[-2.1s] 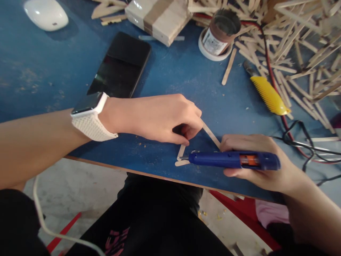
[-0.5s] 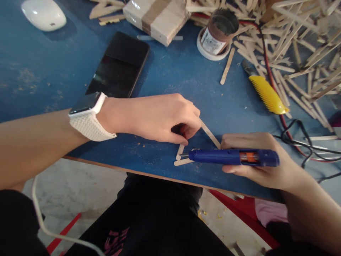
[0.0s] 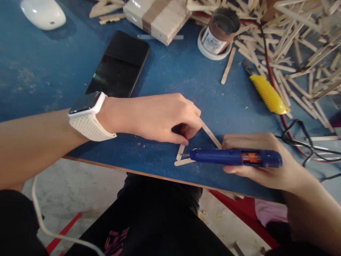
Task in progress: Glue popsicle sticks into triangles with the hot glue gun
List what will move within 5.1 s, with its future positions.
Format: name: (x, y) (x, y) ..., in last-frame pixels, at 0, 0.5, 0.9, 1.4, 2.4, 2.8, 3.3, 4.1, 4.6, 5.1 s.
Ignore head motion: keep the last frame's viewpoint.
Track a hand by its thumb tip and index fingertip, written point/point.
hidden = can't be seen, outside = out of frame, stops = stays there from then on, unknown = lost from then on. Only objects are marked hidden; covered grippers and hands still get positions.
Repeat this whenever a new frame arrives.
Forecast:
left hand: (187, 140)/(182, 143) (187, 140)/(182, 142) (188, 141)/(183, 143) (136, 75)/(116, 55) (141, 57)/(119, 39) (185, 98)/(189, 95) (191, 139)/(186, 142) stops
right hand: (220, 171)/(240, 165) (219, 172)/(236, 166) (218, 171)/(237, 166) (219, 172)/(237, 166) (226, 174)/(236, 165) (222, 174)/(235, 165) (221, 175)/(232, 165) (218, 176)/(234, 168) stops

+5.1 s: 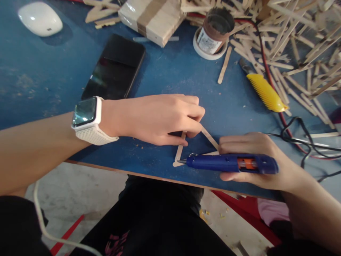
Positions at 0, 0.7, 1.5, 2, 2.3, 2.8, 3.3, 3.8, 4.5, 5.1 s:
blue hot glue gun: (232, 163) (234, 161) (229, 160) (276, 117) (298, 98) (273, 109) (271, 108) (274, 108) stops
V-shaped pair of joined popsicle sticks: (207, 134) (208, 136) (207, 135) (204, 133) (211, 130) (224, 138) (220, 124) (220, 124) (208, 124) (208, 125)
single wooden popsicle stick: (181, 164) (181, 164) (181, 164) (181, 164) (181, 164) (181, 164) (181, 164) (181, 164) (191, 160) (192, 169)
left hand: (187, 141)/(185, 142) (187, 140)/(184, 142) (186, 141)/(187, 143) (185, 139)/(186, 142) (190, 135)/(192, 137) (214, 130)/(218, 138) (200, 102)/(222, 87) (221, 118)/(224, 81) (195, 126)/(198, 130) (188, 125)/(189, 137)
right hand: (214, 179)/(232, 169) (214, 173)/(235, 167) (209, 175)/(254, 176) unknown

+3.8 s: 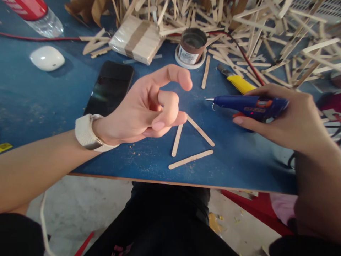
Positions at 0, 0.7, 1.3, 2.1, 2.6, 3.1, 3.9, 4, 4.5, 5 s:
single wooden popsicle stick: (191, 159) (185, 162) (186, 171) (194, 148) (190, 150) stops
left hand: (192, 123)/(189, 94) (184, 130)/(189, 133) (177, 130)/(180, 141) (178, 131)/(179, 141) (177, 134)/(180, 143) (177, 134)/(179, 143) (176, 135)/(181, 143) (176, 134)/(180, 143) (180, 142)/(180, 143) (182, 150)/(180, 142)
right hand: (232, 119)/(242, 100) (190, 163)/(186, 161) (198, 169)/(188, 165) (202, 147)/(193, 143) (196, 149)/(191, 146) (197, 150)/(190, 146) stops

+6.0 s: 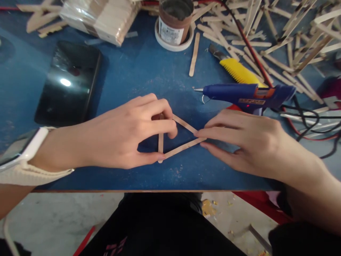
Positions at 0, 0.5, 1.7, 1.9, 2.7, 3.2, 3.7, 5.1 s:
left hand: (164, 153)/(173, 142) (163, 155)/(182, 157) (162, 156)/(179, 158) (162, 156)/(179, 158) (162, 158)/(180, 156) (161, 157)/(180, 155) stops

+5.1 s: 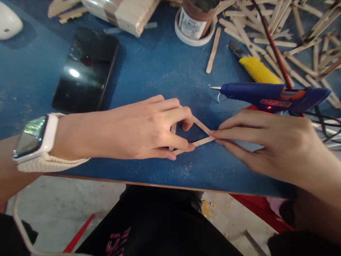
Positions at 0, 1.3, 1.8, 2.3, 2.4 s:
single wooden popsicle stick: (197, 144) (197, 144) (198, 143) (210, 141) (208, 141)
left hand: (175, 151)/(189, 150) (173, 150)/(192, 149) (176, 149)/(193, 149) (216, 137)/(215, 139) (216, 137)/(215, 139)

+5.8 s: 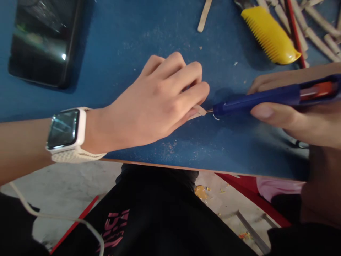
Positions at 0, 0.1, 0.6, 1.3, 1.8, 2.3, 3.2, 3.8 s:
left hand: (203, 109)/(191, 101) (203, 109)/(191, 101) (200, 107)/(191, 102) (197, 104)/(194, 101) (198, 108)/(196, 100) (197, 107)/(195, 100) (198, 103)/(196, 106) (202, 105)/(196, 108)
right hand: (274, 111)/(266, 104) (258, 108)/(251, 108) (246, 113)/(244, 111) (243, 112)/(243, 106) (243, 111)/(246, 103) (245, 110)/(243, 109) (252, 109)/(247, 107) (268, 94)/(249, 92)

